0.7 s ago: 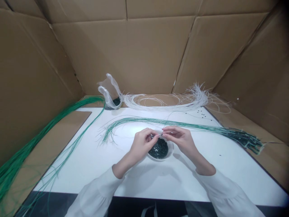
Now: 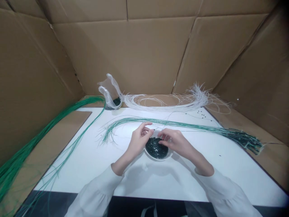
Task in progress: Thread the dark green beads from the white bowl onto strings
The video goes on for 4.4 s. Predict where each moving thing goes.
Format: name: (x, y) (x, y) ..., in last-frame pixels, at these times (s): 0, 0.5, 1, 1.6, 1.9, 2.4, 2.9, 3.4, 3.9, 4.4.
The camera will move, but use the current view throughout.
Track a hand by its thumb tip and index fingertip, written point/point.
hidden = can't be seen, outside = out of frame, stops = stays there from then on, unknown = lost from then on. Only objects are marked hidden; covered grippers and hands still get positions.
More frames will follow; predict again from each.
thin white string with beads: (152, 131) (153, 131) (153, 131) (155, 131) (157, 132) stops
left hand: (154, 130)/(153, 125) (152, 132)/(153, 132) (154, 131)/(155, 134) (155, 132)/(155, 133) (156, 134)/(157, 134) (157, 134)/(157, 134) (156, 133)/(157, 134) (156, 135)/(158, 136) stops
right hand: (160, 142)/(157, 137) (160, 147)/(159, 154) (161, 148)/(159, 153) (163, 133)/(161, 132) (165, 131)/(162, 128) (165, 132)/(164, 129) (163, 133)/(163, 131) stops

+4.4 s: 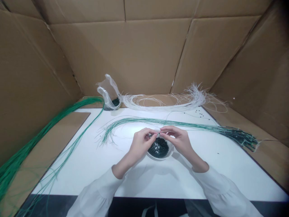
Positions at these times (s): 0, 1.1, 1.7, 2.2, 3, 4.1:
thin white string with beads: (157, 133) (149, 130) (147, 132) (145, 132) (155, 132) (158, 135)
left hand: (156, 135)/(159, 136) (150, 125)/(153, 130) (149, 127)/(149, 130) (147, 128)/(147, 131) (155, 133)/(156, 135) (157, 137)/(160, 137)
right hand: (162, 134)/(160, 131) (158, 152)/(155, 150) (159, 152)/(158, 154) (156, 143)/(156, 147) (165, 133)/(161, 135) (163, 136)/(158, 136)

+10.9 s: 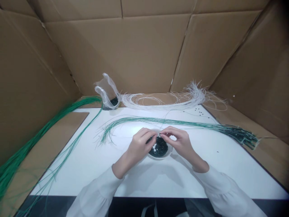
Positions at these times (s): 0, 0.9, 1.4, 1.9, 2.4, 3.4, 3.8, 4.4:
left hand: (155, 137)/(159, 136) (156, 138)/(159, 137) (155, 139)/(160, 137) (150, 138)/(155, 127) (149, 135)/(151, 128) (149, 134)/(155, 130) (158, 135)/(159, 133) (155, 134)/(154, 136)

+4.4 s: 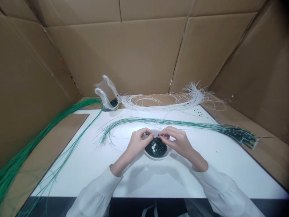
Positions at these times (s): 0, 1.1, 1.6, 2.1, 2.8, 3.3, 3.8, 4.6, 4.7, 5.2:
left hand: (153, 135)/(153, 137) (156, 135)/(157, 137) (149, 132)/(150, 131) (150, 132)/(151, 135) (154, 137)/(155, 130) (155, 136)/(154, 135) (149, 137)/(151, 134) (155, 140)/(156, 141) (154, 139)/(155, 140) (152, 131)/(156, 137)
right hand: (161, 136)/(159, 137) (161, 136)/(158, 137) (164, 130)/(163, 130) (164, 131)/(163, 130) (165, 133)/(164, 134) (162, 135)/(162, 137) (164, 133)/(163, 135) (160, 139)/(159, 142) (161, 138)/(161, 141) (160, 137)/(160, 139)

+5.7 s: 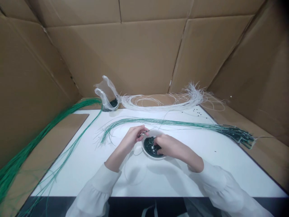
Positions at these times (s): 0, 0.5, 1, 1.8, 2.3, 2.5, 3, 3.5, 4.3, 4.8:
thin white string with beads: (144, 134) (144, 133) (150, 131) (152, 131) (151, 130) (151, 130) (153, 133) (154, 133) (155, 133) (151, 130)
dark green bead: hidden hidden (161, 132) (162, 131) (161, 131) (161, 130) (160, 130) (158, 132) (158, 133) (153, 130)
left hand: (145, 125)/(149, 131) (149, 128)/(149, 131) (152, 131)/(152, 133) (153, 133)/(153, 135) (151, 131)/(151, 133) (151, 131)/(152, 133) (153, 134)/(154, 136) (154, 134)/(155, 136) (154, 135)/(156, 137) (150, 131)/(152, 132)
right hand: (160, 149)/(160, 151) (157, 142)/(155, 144) (162, 132)/(163, 127) (164, 131)/(165, 127) (163, 133)/(165, 127) (163, 132)/(165, 126) (163, 131)/(165, 126) (160, 134)/(162, 127) (159, 134)/(161, 128) (157, 137)/(158, 127)

